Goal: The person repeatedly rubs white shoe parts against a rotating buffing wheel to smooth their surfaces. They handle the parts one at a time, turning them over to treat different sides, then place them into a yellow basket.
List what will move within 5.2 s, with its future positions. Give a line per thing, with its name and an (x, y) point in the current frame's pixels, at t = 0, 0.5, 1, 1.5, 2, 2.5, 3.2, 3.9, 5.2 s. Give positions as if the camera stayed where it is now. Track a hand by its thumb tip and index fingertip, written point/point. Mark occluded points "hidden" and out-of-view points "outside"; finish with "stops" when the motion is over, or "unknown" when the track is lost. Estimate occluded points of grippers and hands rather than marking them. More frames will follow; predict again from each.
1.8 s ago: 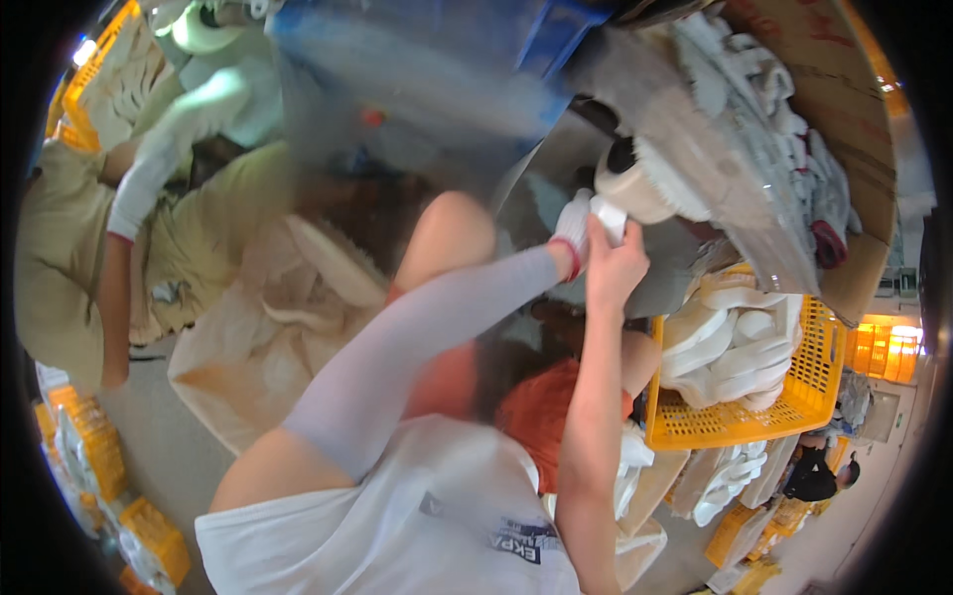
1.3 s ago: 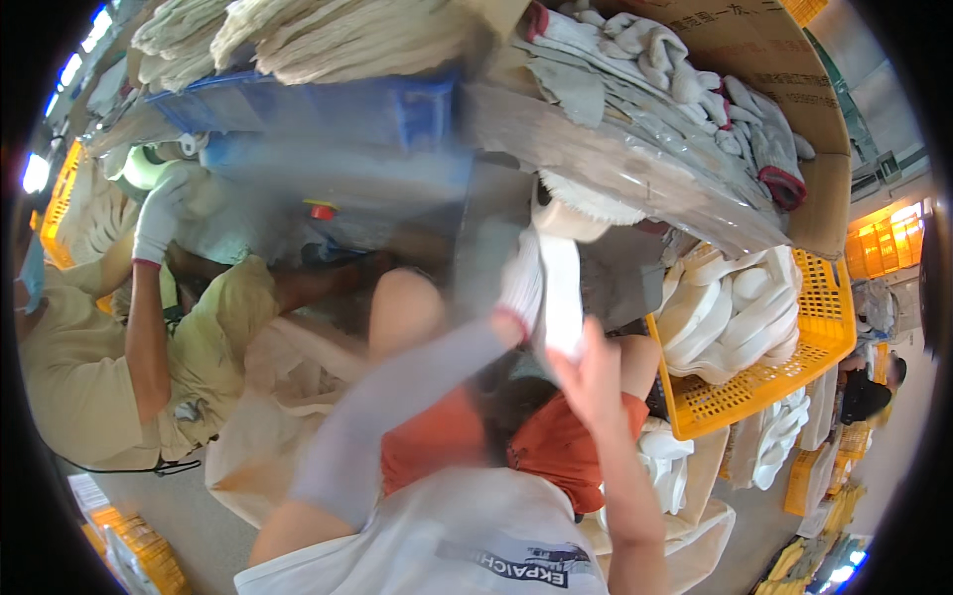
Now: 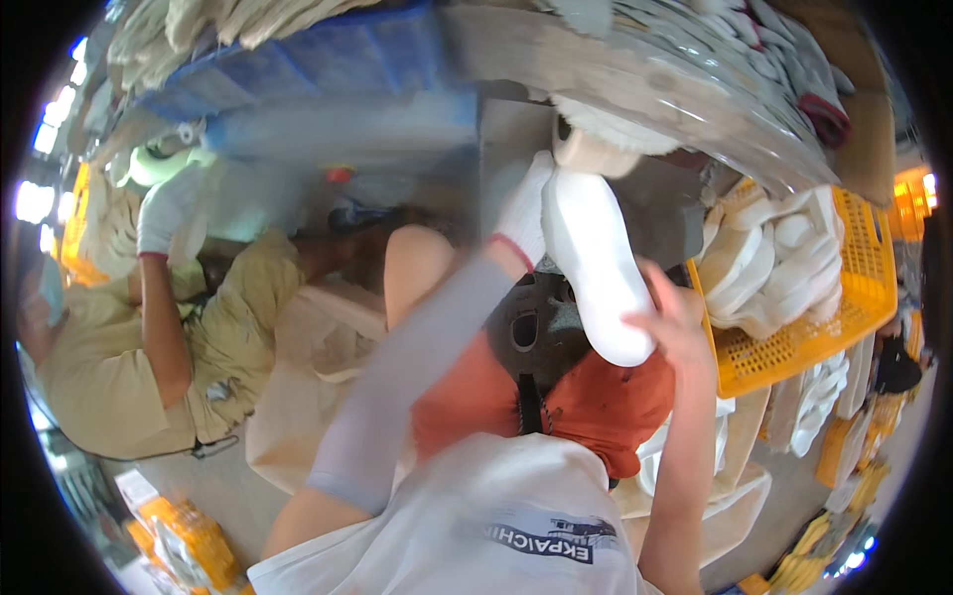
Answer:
white foam shoe sole: (599, 265) (584, 269) (581, 239) (601, 319) (594, 272) (622, 282) (634, 281) (563, 252) (748, 396)
left hand: (552, 172)/(567, 169) (557, 185)/(577, 184) (573, 173)/(589, 184) (622, 257)/(627, 224) (552, 186)/(571, 179) (568, 206)/(590, 212) (641, 216)/(644, 216) (593, 208)/(595, 203) (470, 259)/(457, 246)
right hand: (620, 307)/(614, 255) (596, 340)/(627, 284) (588, 313)/(614, 264) (635, 273)/(624, 266) (600, 313)/(619, 271) (626, 340)/(646, 296) (665, 246)/(660, 242) (604, 207)/(582, 213) (740, 278)/(729, 276)

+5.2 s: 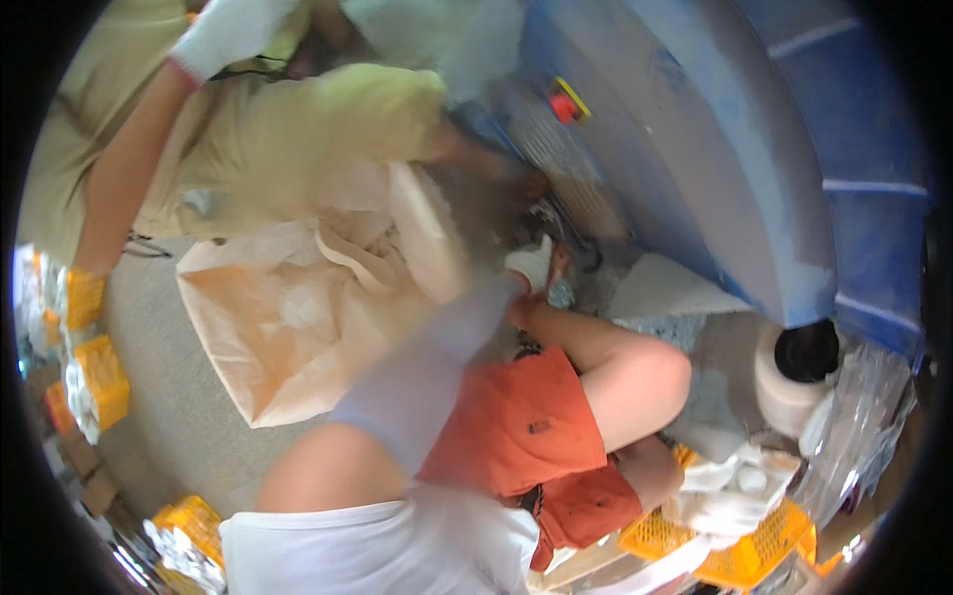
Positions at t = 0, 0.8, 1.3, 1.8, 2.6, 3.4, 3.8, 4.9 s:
white foam shoe sole: (655, 571) (634, 566) (563, 543) hidden hidden hidden hidden hidden
white foam shoe sole: hidden hidden (740, 513) (732, 506) (757, 530) (730, 415) (730, 367) (696, 398)
white foam shoe sole: hidden hidden (730, 527) (716, 521) hidden (705, 478) stops
white foam shoe sole: hidden hidden (727, 538) (703, 538) (694, 506) stops
left hand: (549, 268)/(547, 243) (526, 225)/(530, 210) (653, 441)/(675, 415) (694, 492)/(705, 469) (704, 541)/(729, 510) (722, 383)/(730, 369) (717, 342)/(700, 309) (716, 368)/(709, 361)
right hand: (719, 496)/(711, 484) (662, 582)/(656, 561) (666, 533)/(671, 533) (677, 529)/(685, 521) (699, 538)/(706, 540) (725, 454)/(743, 447) (747, 393)/(749, 383) (739, 390)/(749, 380)

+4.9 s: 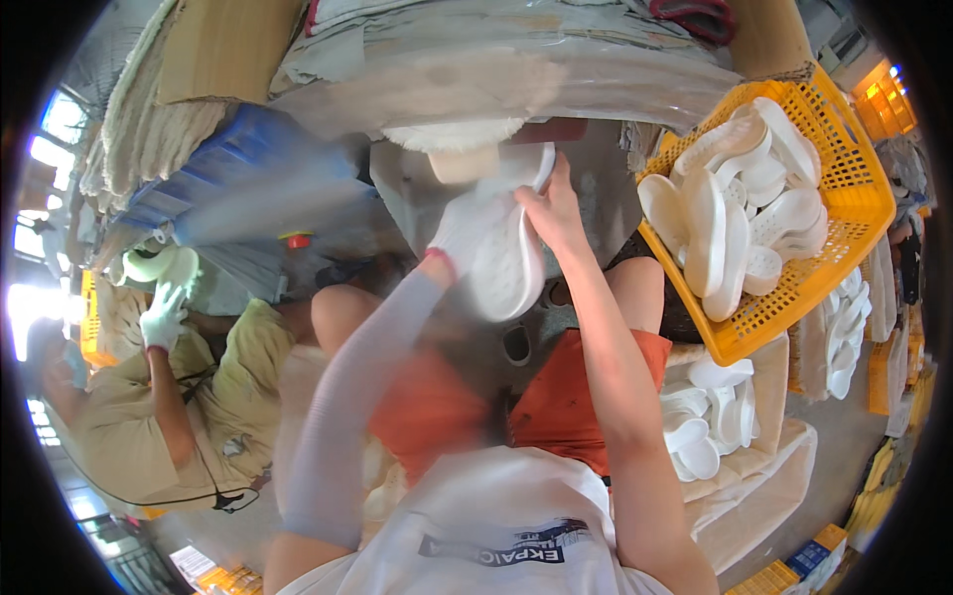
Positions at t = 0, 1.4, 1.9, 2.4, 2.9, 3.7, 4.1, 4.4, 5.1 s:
white foam shoe sole: (512, 235) (511, 194) (511, 204) (519, 183) (525, 268) (626, 317) hidden hidden hidden
white foam shoe sole: (704, 232) (704, 232) (704, 232) (704, 232) (704, 232) (704, 232) (714, 217) (572, 240) (524, 248)
left hand: (502, 203)/(507, 203) (492, 173)/(516, 174) (489, 168)/(513, 170) (469, 184)/(498, 181) (484, 196)/(507, 186) (597, 276)/(614, 261) (658, 247)/(662, 250) (580, 245)/(570, 231) (517, 189)/(520, 184)
right hand: (530, 183)/(548, 162) (505, 220)/(525, 206) (500, 252)/(515, 227) (512, 194)/(523, 180) (555, 319)/(566, 260) (727, 246)/(749, 222) (682, 283)/(706, 275) (625, 297)/(657, 253) (541, 173)/(553, 157)

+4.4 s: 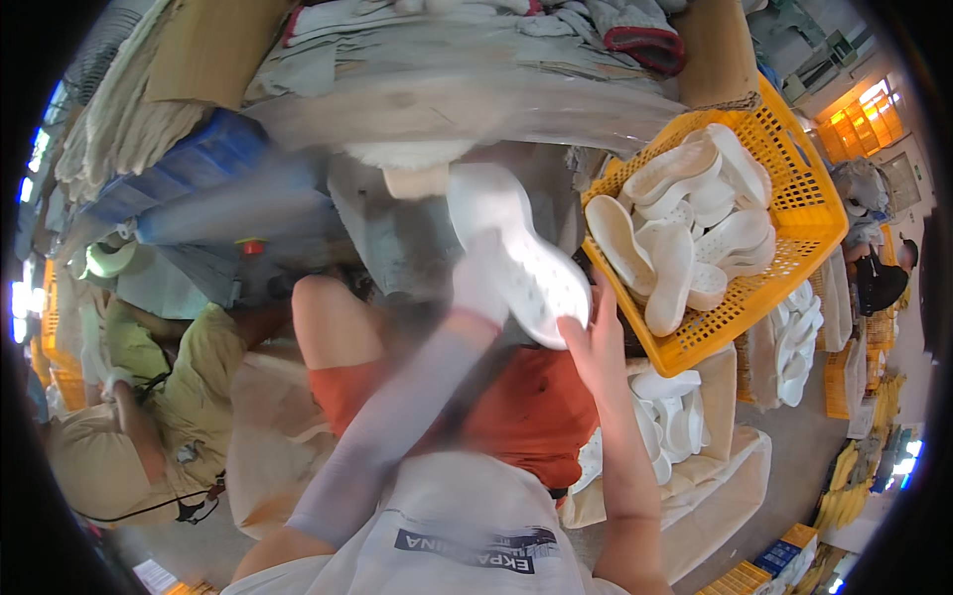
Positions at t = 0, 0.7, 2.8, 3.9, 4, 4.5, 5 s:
white foam shoe sole: (517, 256) (470, 263) (464, 256) (473, 248) (479, 237) (465, 273) (467, 281)
left hand: (525, 261)/(515, 247) (466, 206)/(469, 200) (432, 187)/(457, 188) (425, 187)/(453, 195) (427, 193)/(457, 198) (433, 174)/(465, 188) (435, 200)/(460, 203)
right hand: (565, 310)/(597, 269) (490, 191)/(502, 176) (418, 265)/(443, 255) (431, 284)/(450, 259) (446, 276)/(464, 261) (427, 253)/(429, 219) (437, 262)/(440, 229)

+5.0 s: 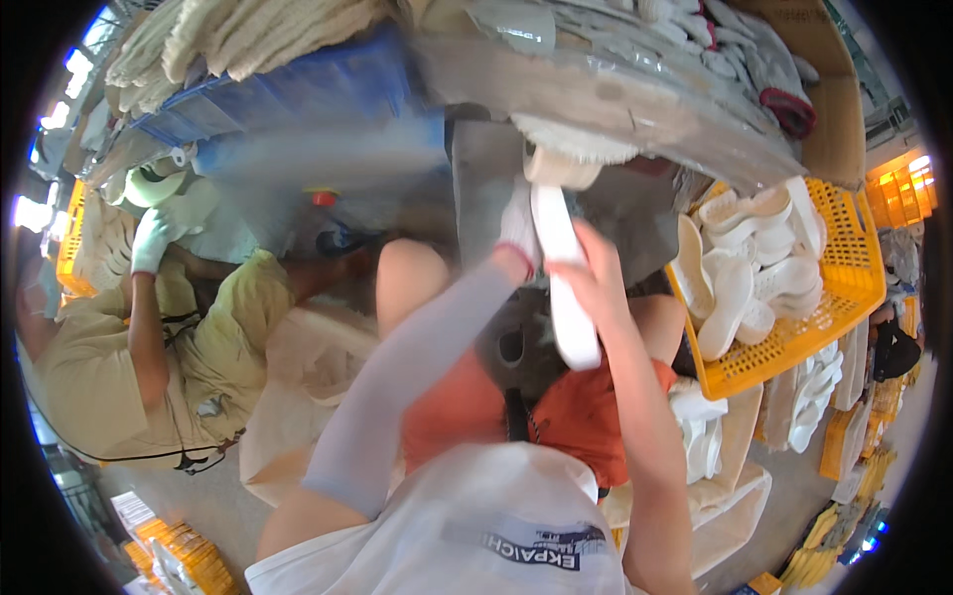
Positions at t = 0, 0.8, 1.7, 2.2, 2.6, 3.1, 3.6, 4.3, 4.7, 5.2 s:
white foam shoe sole: (564, 277) (538, 270) (530, 266) (534, 268) (593, 300) (542, 295) (567, 319) (720, 446) stops
white foam shoe sole: (725, 305) (725, 305) (725, 305) (725, 305) (725, 305) (725, 305) (725, 305) (678, 281) (611, 207) (583, 256)
left hand: (541, 188)/(566, 197) (498, 175)/(516, 176) (580, 311)/(598, 252) (647, 311)/(667, 272) (674, 318)/(689, 292) (529, 241)/(536, 223) (571, 252)/(589, 251) (667, 282)/(673, 283) (597, 206)/(593, 197) (585, 195)/(591, 194)
right hand: (553, 254)/(558, 221) (541, 271)/(547, 245) (573, 251)/(551, 250) (539, 324)/(566, 286) (583, 340)/(607, 314) (568, 349)/(575, 313) (635, 355)/(636, 317) (670, 362)/(696, 334) (633, 232)/(661, 209) (609, 207)/(627, 180)

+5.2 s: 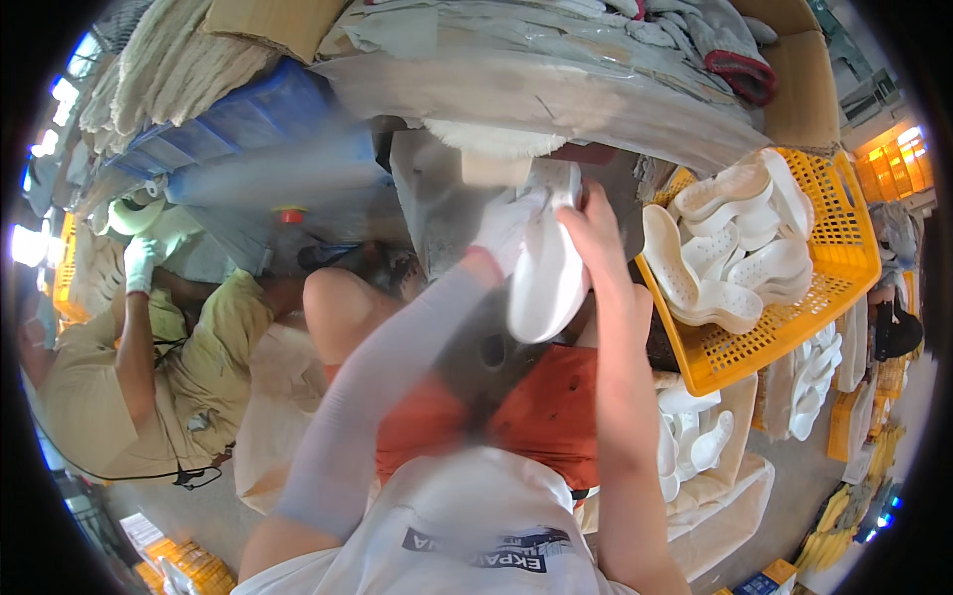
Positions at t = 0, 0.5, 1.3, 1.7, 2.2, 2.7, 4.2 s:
white foam shoe sole: (546, 256) (544, 197) (559, 253) (541, 232) (564, 236) (551, 243) (533, 280)
left hand: (537, 193)/(546, 192) (511, 180)/(506, 187) (538, 245)/(538, 244) (493, 192)/(530, 193) (516, 180)/(540, 182) (503, 179)/(521, 187) (497, 215)/(516, 206)
right hand: (559, 203)/(582, 174) (580, 223)/(583, 194) (549, 346)/(556, 314) (483, 263)/(517, 251) (506, 226)/(525, 206) (505, 274)/(528, 255) (653, 317)/(618, 300)

